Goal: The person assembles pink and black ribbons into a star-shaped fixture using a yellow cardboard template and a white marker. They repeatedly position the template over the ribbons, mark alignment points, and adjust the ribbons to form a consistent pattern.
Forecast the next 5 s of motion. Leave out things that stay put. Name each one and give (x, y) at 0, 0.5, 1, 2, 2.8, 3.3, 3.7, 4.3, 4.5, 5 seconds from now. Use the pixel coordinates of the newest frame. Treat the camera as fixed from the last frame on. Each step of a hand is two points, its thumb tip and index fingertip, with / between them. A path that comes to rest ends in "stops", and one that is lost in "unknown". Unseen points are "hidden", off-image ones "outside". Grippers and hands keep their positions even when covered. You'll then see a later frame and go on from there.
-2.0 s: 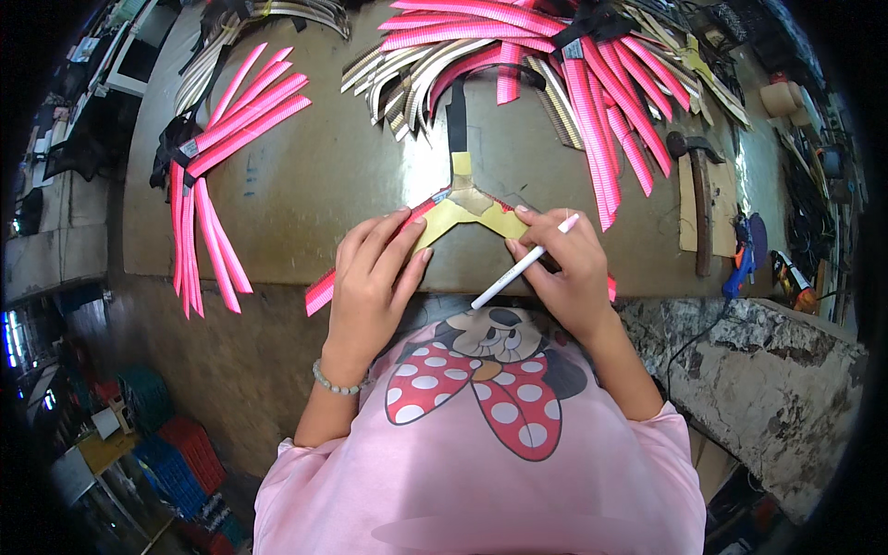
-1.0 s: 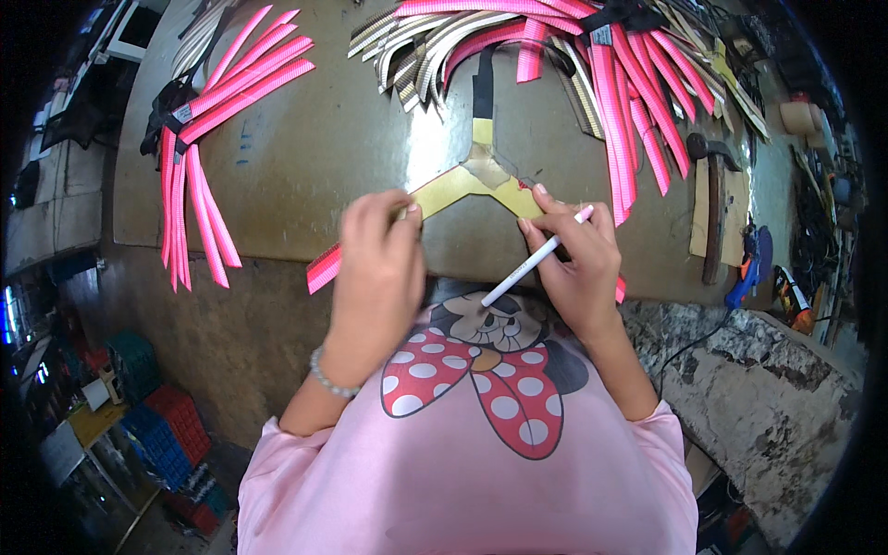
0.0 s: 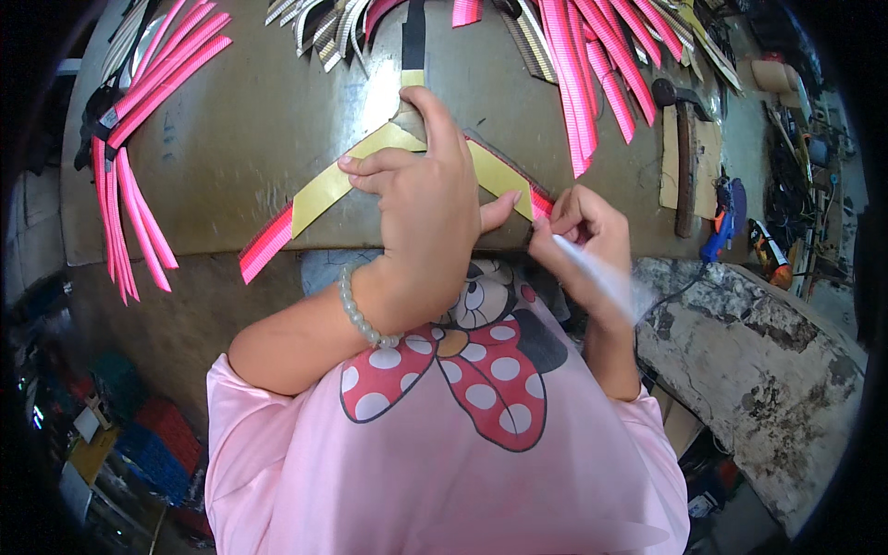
yellow Y-shaped cardboard template: (411, 130) (421, 128) (424, 128) (442, 115) (425, 124) (656, 113) (606, 110) (509, 121) (452, 167) (444, 132)
white marker: (594, 272) (509, 30) (500, 7) (375, 170) (489, 178) (639, 181) (599, 194) (547, 165) (503, 197) (502, 182)
pink and black ribbon strap: (412, 122) (412, 122) (412, 122) (412, 122) (412, 122) (371, 38) (94, 131) stops
pink and black ribbon strap: outside outside outside outside outside outside outside outside outside (435, 109)
left hand: (488, 187)/(403, 119) (498, 190)/(417, 119) (498, 189)/(418, 116) (430, 239)/(393, 189) (393, 199)/(370, 148) (291, 73)/(296, 52) (106, 117)/(98, 114) outside outside (378, 150)/(366, 114)
right hand: (532, 217)/(560, 229) (417, 43)/(459, 48) (426, 43)/(458, 41) (301, 179)/(342, 181) (468, 162)/(464, 124) (631, 136)/(638, 152) (586, 133)/(594, 156) (545, 161)/(542, 149) (500, 201)/(498, 192) (490, 191)/(490, 173)

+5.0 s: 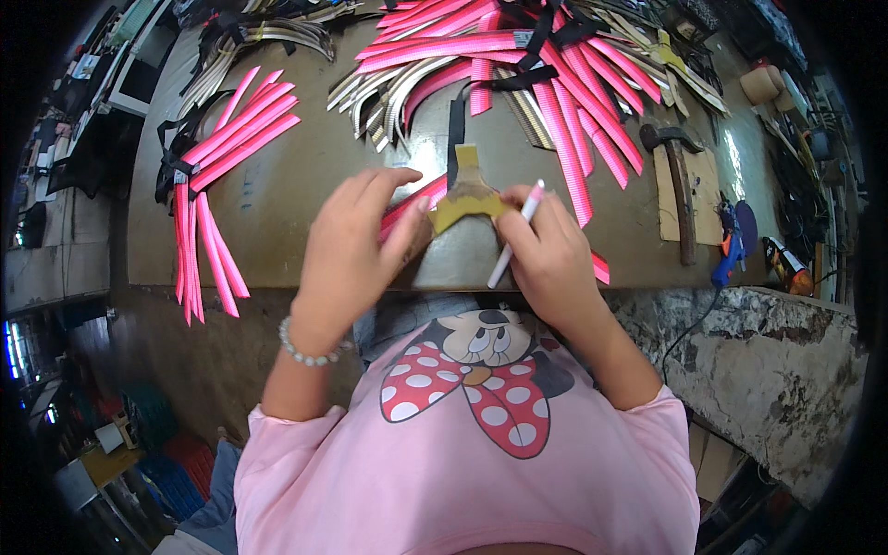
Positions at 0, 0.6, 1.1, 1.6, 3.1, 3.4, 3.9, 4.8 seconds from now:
yellow Y-shaped cardboard template: (469, 198) (455, 191) (451, 193) (445, 191) (466, 177) (460, 181) (456, 195) (459, 176)
white marker: (516, 234) (495, 252) (622, 244) (595, 289) (524, 111) (516, 124) (434, 232) (510, 227)
left hand: (419, 213)/(409, 185) (417, 230)/(420, 207) (480, 215)/(456, 164) (527, 245)/(446, 182) (539, 242)/(461, 169) (497, 252)/(448, 188) (485, 290)/(434, 227) (468, 262)/(429, 209)
right hand: (508, 243)/(506, 228) (491, 241)/(490, 227) (594, 196)/(570, 178) (557, 247)/(573, 257) (454, 125)/(479, 124) (452, 133)/(472, 133) (371, 218)/(400, 215) (478, 198)/(487, 176)

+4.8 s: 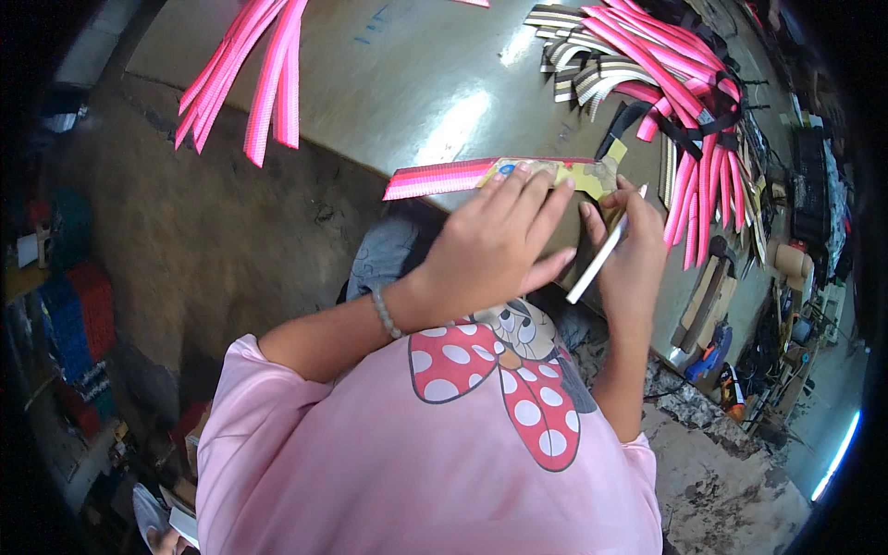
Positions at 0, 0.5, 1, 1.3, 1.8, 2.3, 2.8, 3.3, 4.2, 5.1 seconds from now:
yellow Y-shaped cardboard template: (599, 176) (701, 257) (686, 242) (638, 216) (576, 240) (606, 225) (597, 193) (596, 189) (580, 185) (587, 186)
white marker: (606, 246) (694, 282) (674, 291) (632, 285) (596, 303) (618, 313) (593, 276) (590, 278) (649, 332) (691, 196)
pink and black ribbon strap: (599, 166) (623, 198) outside outside stops
pink and black ribbon strap: (706, 118) (706, 118) (706, 118) (706, 118) (732, 147) (614, 187) stops
left hand: (559, 253)/(560, 185) (589, 172)/(600, 160) outside (630, 61)/(649, 46) (700, 168)/(717, 149) (550, 193)/(565, 153) (522, 213)/(557, 188) (531, 213)/(556, 188) (597, 251)/(586, 167) (603, 260)/(601, 171)
right hand: (596, 203)/(614, 191) (696, 256)/(695, 261) (680, 253)/(674, 254) (643, 252)/(658, 262) (603, 287)/(617, 269) (614, 287)/(627, 289) (599, 249)/(609, 239) (597, 249)/(608, 232) (641, 271)/(639, 295) (644, 156)/(658, 180)

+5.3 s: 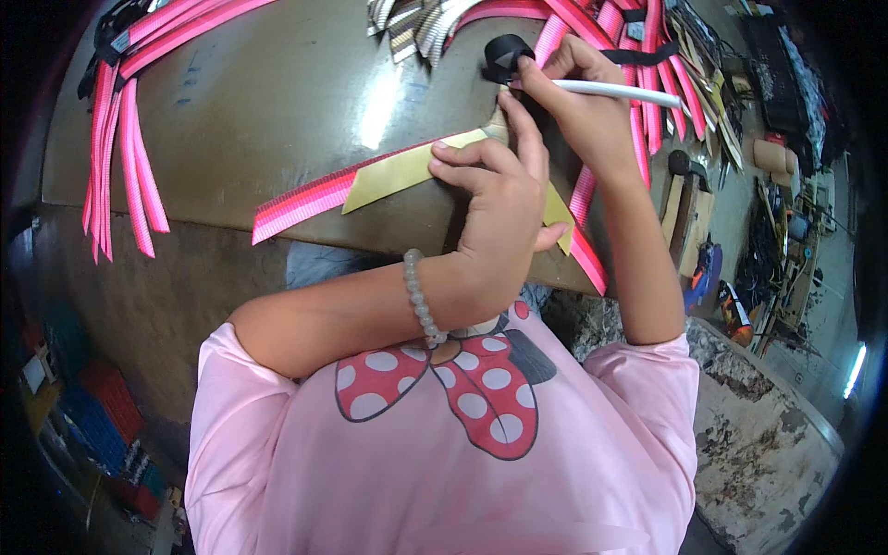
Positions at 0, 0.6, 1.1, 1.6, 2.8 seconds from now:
yellow Y-shaped cardboard template: (497, 135) (501, 130) (495, 141) (532, 165) (646, 182)
white marker: (597, 89) (591, 94) (585, 108) (448, 125) (651, 243)
pink and black ribbon strap: (498, 126) (498, 126) (498, 126) (498, 126) (522, 125)
left hand: (541, 214)/(501, 115) (539, 208)/(495, 117) (383, 204)/(408, 165) (460, 242)/(428, 187) (461, 113)/(454, 92)
right hand: (517, 65)/(548, 85) (511, 70)/(531, 88) (507, 75)/(525, 95) (349, 125)/(402, 149) (632, 192)/(637, 213)

